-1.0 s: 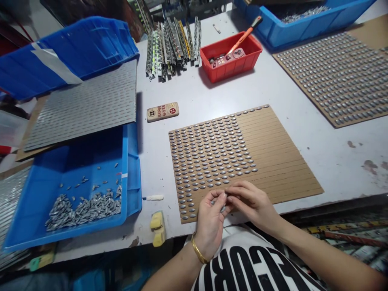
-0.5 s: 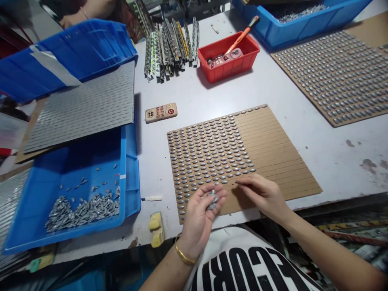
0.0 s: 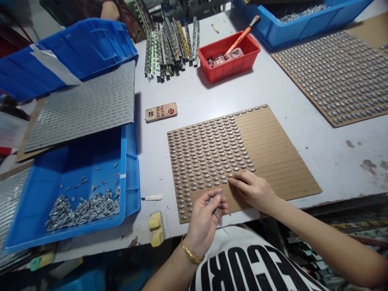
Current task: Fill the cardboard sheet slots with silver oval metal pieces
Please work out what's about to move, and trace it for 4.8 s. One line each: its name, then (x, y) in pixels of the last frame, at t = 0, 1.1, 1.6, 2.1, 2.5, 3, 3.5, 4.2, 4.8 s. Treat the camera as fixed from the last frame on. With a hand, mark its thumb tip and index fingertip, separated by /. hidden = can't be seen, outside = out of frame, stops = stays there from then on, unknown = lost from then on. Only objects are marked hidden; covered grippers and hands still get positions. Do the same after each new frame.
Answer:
handful of silver oval metal pieces: (216, 208) (224, 209) (225, 208) (231, 205) (223, 201) (230, 205) (231, 209) (231, 198) (224, 203)
silver oval metal piece: (230, 179) (238, 178) (238, 177) (240, 177) (240, 177) (240, 177) (240, 177) (240, 177) hidden
silver oval metal piece: hidden hidden hidden (235, 190) (250, 178) (245, 175) (245, 175) (248, 174) (248, 174)
silver oval metal piece: hidden hidden hidden hidden hidden hidden hidden (241, 192) (256, 178)
left hand: (220, 196)/(220, 192) (225, 194)/(226, 196) (229, 196)/(229, 197) (232, 192)/(236, 192) (231, 199)/(228, 190) (232, 195)/(237, 191) (234, 197)/(236, 193) (241, 193)/(235, 192) (223, 194)/(225, 189)
right hand: (239, 184)/(230, 183) (245, 182)/(238, 182) (246, 181)/(238, 182) (243, 198)/(235, 190) (256, 184)/(248, 181) (255, 180)/(245, 180) (255, 182)/(245, 179) (252, 197)/(244, 190) (264, 180)/(259, 179)

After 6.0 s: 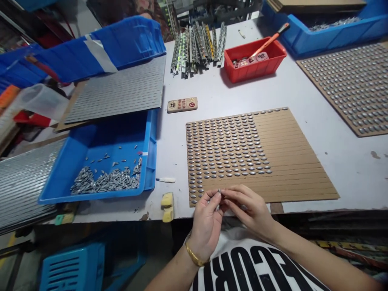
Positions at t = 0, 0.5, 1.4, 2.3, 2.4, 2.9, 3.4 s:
handful of silver oval metal pieces: (215, 203) (178, 206) (187, 210) (186, 205) (190, 205) (189, 209) (193, 212)
silver oval metal piece: (219, 192) (210, 191) (204, 182) stops
silver oval metal piece: hidden hidden hidden (198, 197) (197, 196) (215, 185) (212, 181)
left hand: (220, 194)/(220, 195) (180, 200)/(185, 195) (188, 200)/(193, 195) (194, 200)/(194, 199) (197, 199)/(197, 198) (185, 201)/(189, 194) (194, 202)/(199, 197)
right hand: (230, 203)/(221, 195) (215, 193)/(213, 192) (208, 184)/(205, 184) (207, 198)/(201, 192) (206, 204)/(198, 196) (220, 188)/(215, 186) (215, 183)/(213, 185)

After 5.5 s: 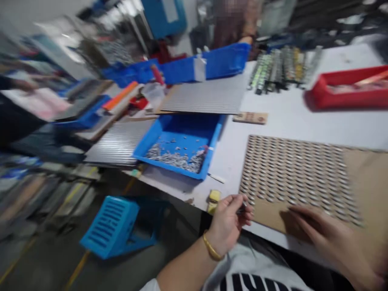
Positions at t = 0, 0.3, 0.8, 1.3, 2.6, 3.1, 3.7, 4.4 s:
handful of silver oval metal pieces: (242, 209) (263, 221) (263, 213) (264, 209) (283, 216) (288, 219) (291, 216) (294, 222)
silver oval metal piece: hidden (288, 203) (280, 199) hidden hidden hidden hidden hidden
silver oval metal piece: hidden hidden hidden hidden hidden (305, 213) (308, 204) (325, 202)
left hand: (242, 198)/(245, 202) (270, 212)/(268, 215) (275, 212)/(273, 211) (278, 210)/(272, 208) (282, 207)/(284, 208) (299, 216)/(297, 211) (295, 211)/(295, 211) (304, 218)/(302, 214)

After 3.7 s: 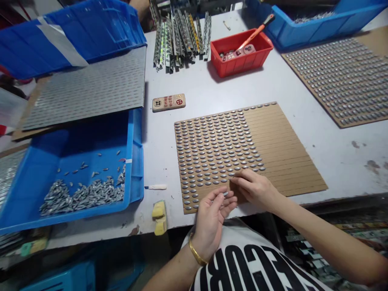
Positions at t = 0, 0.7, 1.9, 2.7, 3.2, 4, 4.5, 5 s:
handful of silver oval metal pieces: (222, 198) (225, 203) (229, 201) (235, 197) (238, 197) (245, 204) (242, 198) (244, 202)
silver oval metal piece: (231, 179) (239, 172) hidden hidden hidden hidden hidden hidden
silver oval metal piece: hidden hidden (244, 196) (248, 174) (251, 173) hidden hidden hidden
silver oval metal piece: hidden hidden hidden hidden (239, 191) (254, 174) (255, 173) hidden
left hand: (223, 193)/(225, 190) (231, 195)/(229, 190) (240, 193)/(239, 199) (235, 188)/(238, 189) (236, 189)/(241, 182) (244, 188)/(246, 194) (242, 190)/(245, 190) (248, 191)/(248, 190)
right hand: (240, 185)/(231, 183) (249, 192)/(241, 189) (251, 203)/(241, 200) (256, 178)/(248, 178) (247, 196)/(238, 193) (266, 179)/(254, 176) (263, 179)/(254, 176) (264, 190)/(256, 182)

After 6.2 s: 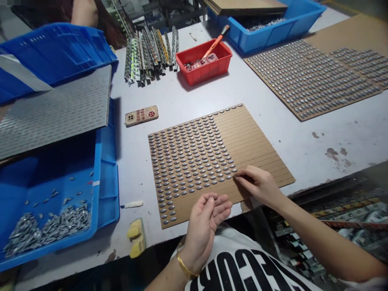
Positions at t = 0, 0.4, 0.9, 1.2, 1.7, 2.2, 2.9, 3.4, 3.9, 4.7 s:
handful of silver oval metal pieces: (212, 206) (212, 207) (211, 207) (211, 205) (209, 206) (209, 208) (206, 213) (200, 216) (193, 221) (169, 238)
left hand: (214, 197)/(216, 198) (215, 198)/(217, 200) (214, 199)/(216, 201) (216, 200)/(218, 202) (213, 201)/(216, 203) (213, 203)/(216, 204) (206, 204)/(213, 205) (199, 209)/(204, 207) (194, 212)/(198, 210) (169, 232)/(173, 232)
right hand: (240, 177)/(237, 178) (239, 178)/(234, 177) (241, 174)/(237, 173) (234, 169)/(232, 167) (234, 167)/(232, 167) (232, 165)/(237, 167) (231, 161)/(236, 162) (228, 157)/(235, 160) (228, 157)/(235, 159) (183, 234)/(175, 229)

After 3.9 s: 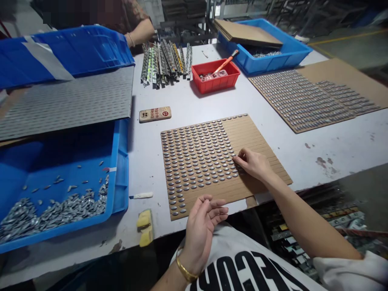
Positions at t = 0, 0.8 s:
handful of silver oval metal pieces: (207, 209) (185, 221)
left hand: (208, 200)/(210, 200) (186, 215)/(188, 217)
right hand: (235, 157)/(241, 159) (199, 218)/(192, 212)

